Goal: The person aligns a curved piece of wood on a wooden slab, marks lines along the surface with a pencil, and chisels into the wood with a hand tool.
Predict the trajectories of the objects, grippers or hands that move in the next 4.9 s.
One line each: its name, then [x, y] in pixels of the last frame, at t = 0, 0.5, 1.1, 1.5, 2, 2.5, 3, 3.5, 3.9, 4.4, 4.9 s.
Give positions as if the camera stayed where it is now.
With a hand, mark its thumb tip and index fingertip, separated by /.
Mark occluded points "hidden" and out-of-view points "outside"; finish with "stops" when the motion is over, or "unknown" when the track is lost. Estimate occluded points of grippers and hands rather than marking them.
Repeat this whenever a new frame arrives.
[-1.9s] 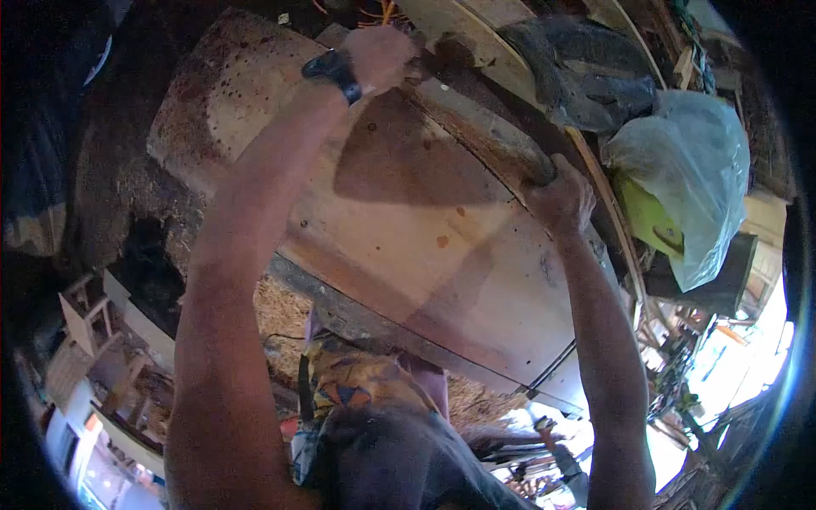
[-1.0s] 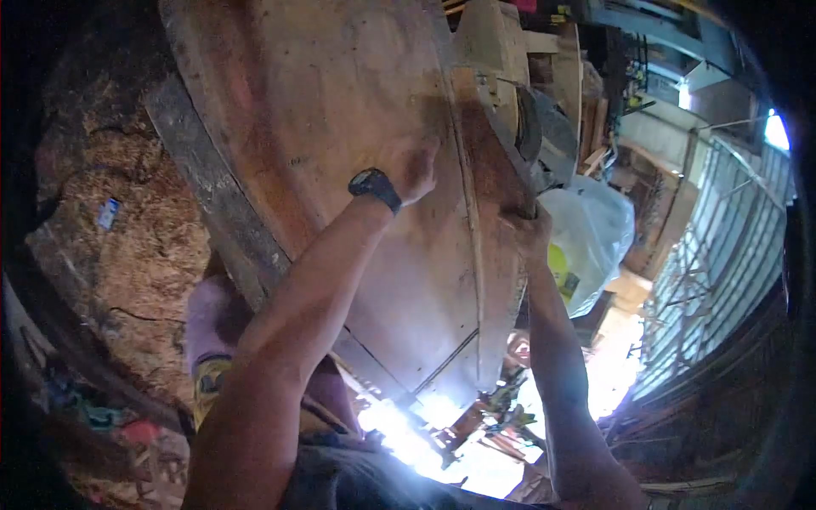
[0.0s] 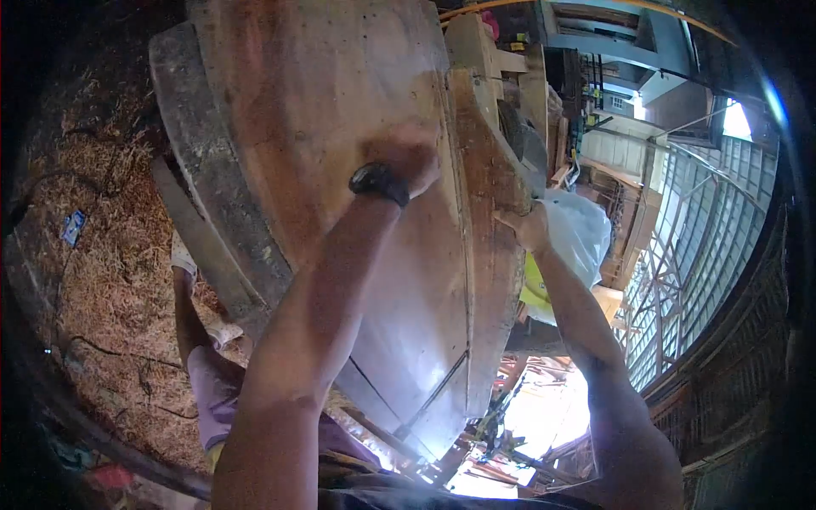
left hand: [428, 151]/[424, 140] [433, 145]/[430, 139] [452, 154]/[449, 149] [450, 157]/[445, 154] [465, 164]/[458, 158] [488, 148]/[469, 145] [494, 126]/[469, 150] [471, 132]/[441, 149] [473, 123]/[453, 146] [468, 124]/[456, 141] [493, 80]/[487, 68]

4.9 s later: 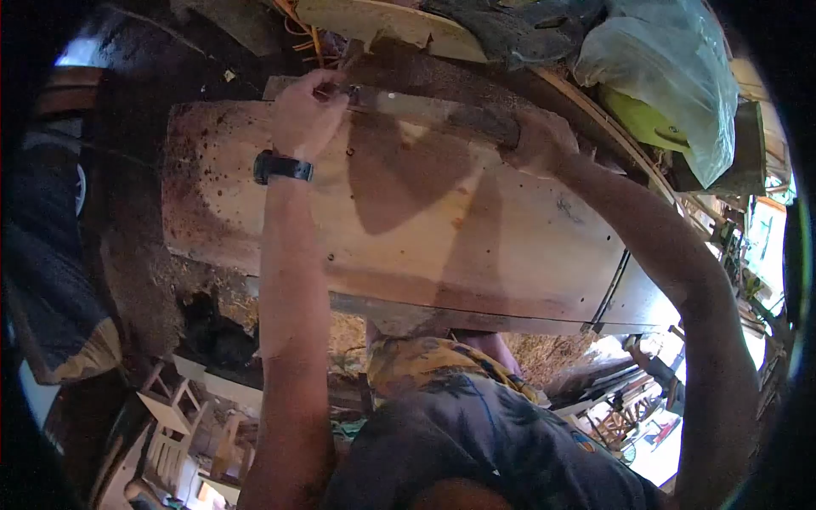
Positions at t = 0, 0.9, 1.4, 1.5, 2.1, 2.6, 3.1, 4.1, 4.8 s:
T-shaped metal socket wrench: hidden hidden hidden hidden hidden hidden hidden [421, 412] [421, 455]
left hand: [346, 92]/[334, 82] [348, 87]/[341, 81] [346, 94]/[345, 74] [351, 98]/[339, 68] [349, 368]/[339, 361] [448, 409]/[449, 411] [443, 424]/[446, 424] [419, 411]/[423, 410] [419, 443]/[423, 443]
right hand: [505, 147]/[513, 125] [510, 147]/[515, 123] [506, 149]/[509, 120] [509, 152]/[510, 119] [501, 150]/[507, 117] [428, 296]/[401, 288] [426, 349]/[409, 339] [426, 440]/[425, 432] [439, 467]/[418, 462]

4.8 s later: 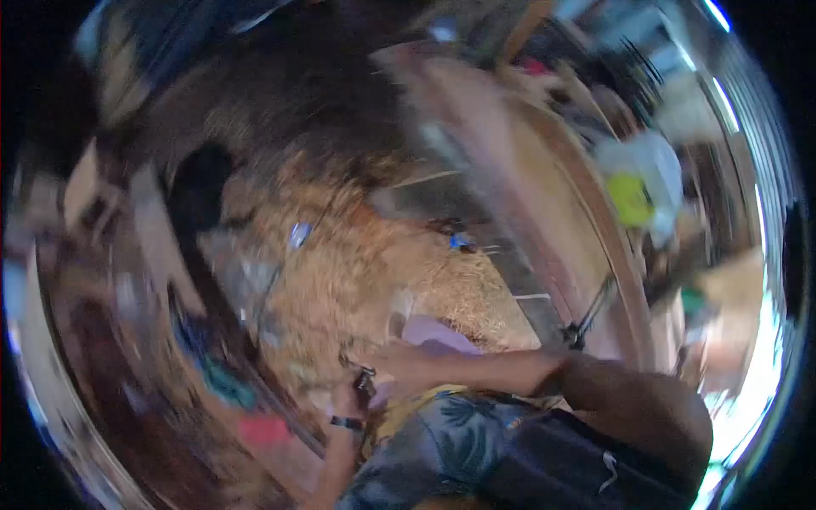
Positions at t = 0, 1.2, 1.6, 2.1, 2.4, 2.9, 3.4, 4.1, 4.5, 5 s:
T-shaped metal socket wrench: [360, 372] [547, 177] [546, 173] [539, 180] [542, 178] [549, 171] stops
left hand: [356, 368]/[361, 372] [507, 82]/[501, 82] [570, 103]/[567, 103] [579, 135]/[575, 132] [582, 132]/[577, 131] [551, 126]/[551, 130] [543, 137]/[545, 141] [545, 135]/[548, 140] [543, 135]/[547, 141] [552, 128]/[553, 132]
right hand: [390, 392]/[365, 357] [539, 172]/[549, 175] [532, 161]/[546, 170] [526, 167]/[540, 176] [527, 164]/[543, 173] [532, 156]/[547, 168] [528, 160]/[543, 170] [533, 157]/[548, 166] stops

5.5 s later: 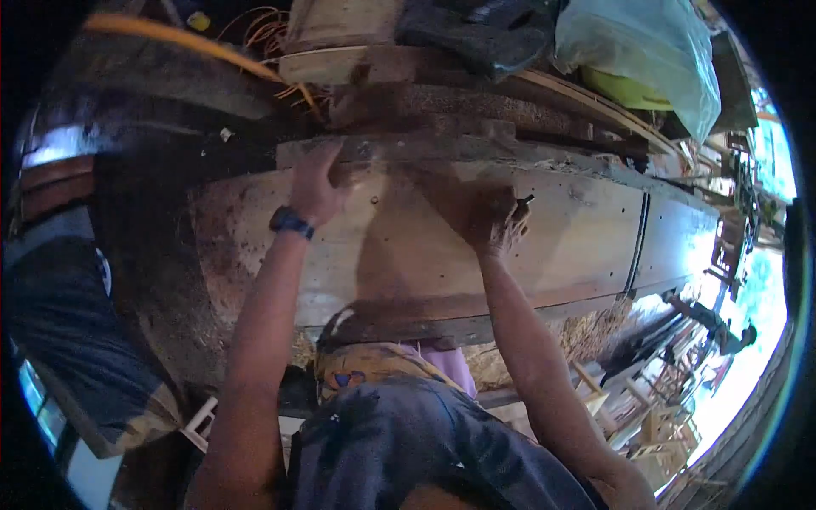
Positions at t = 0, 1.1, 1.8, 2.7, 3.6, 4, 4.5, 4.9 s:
T-shaped metal socket wrench: [523, 204] [376, 146] hidden [408, 167] [382, 161] [367, 157] [387, 198] [390, 212]
left hand: [350, 176]/[341, 143] [371, 163]/[361, 132] [374, 164]/[366, 134] [367, 161]/[370, 148] [370, 156]/[371, 144] [367, 154]/[371, 143] [376, 159]/[377, 147] [369, 156]/[370, 142]
right hand: [485, 207]/[514, 193] [374, 151]/[378, 129] [373, 157]/[364, 148] [369, 138]/[385, 120] [351, 167]/[347, 129] [339, 152]/[361, 130] [397, 204]/[407, 188] [362, 245]/[370, 216]

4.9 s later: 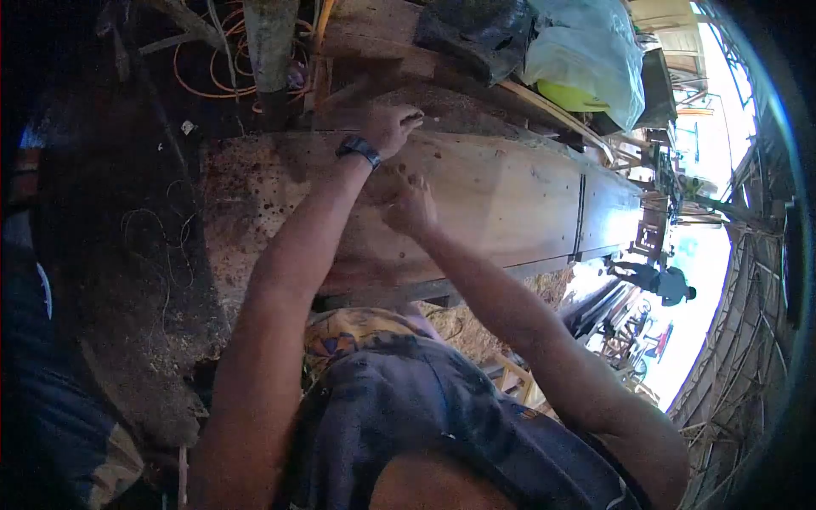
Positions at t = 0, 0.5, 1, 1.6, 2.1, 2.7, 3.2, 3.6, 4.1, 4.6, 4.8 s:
T-shaped metal socket wrench: [420, 172] [420, 187] [440, 116] [432, 137] [429, 126] [425, 112] [433, 125] [429, 124] hidden hidden hidden
left hand: [418, 122]/[415, 113] [417, 124]/[416, 113] [418, 117]/[415, 111] [415, 121]/[413, 113] [433, 121]/[427, 105] [416, 123]/[417, 106] [425, 120]/[417, 107] [421, 109]/[415, 96] [429, 110]/[419, 94] [418, 108]/[411, 95] [423, 119]/[413, 111]
right hand: [388, 204]/[395, 179] [426, 169]/[425, 158] [437, 129]/[437, 114] [432, 133]/[426, 120] [416, 107]/[416, 108] [443, 116]/[419, 104] [431, 128]/[413, 105] [408, 121]/[424, 112] [438, 107]/[438, 87] [430, 132]/[408, 118] [433, 128]/[416, 112]

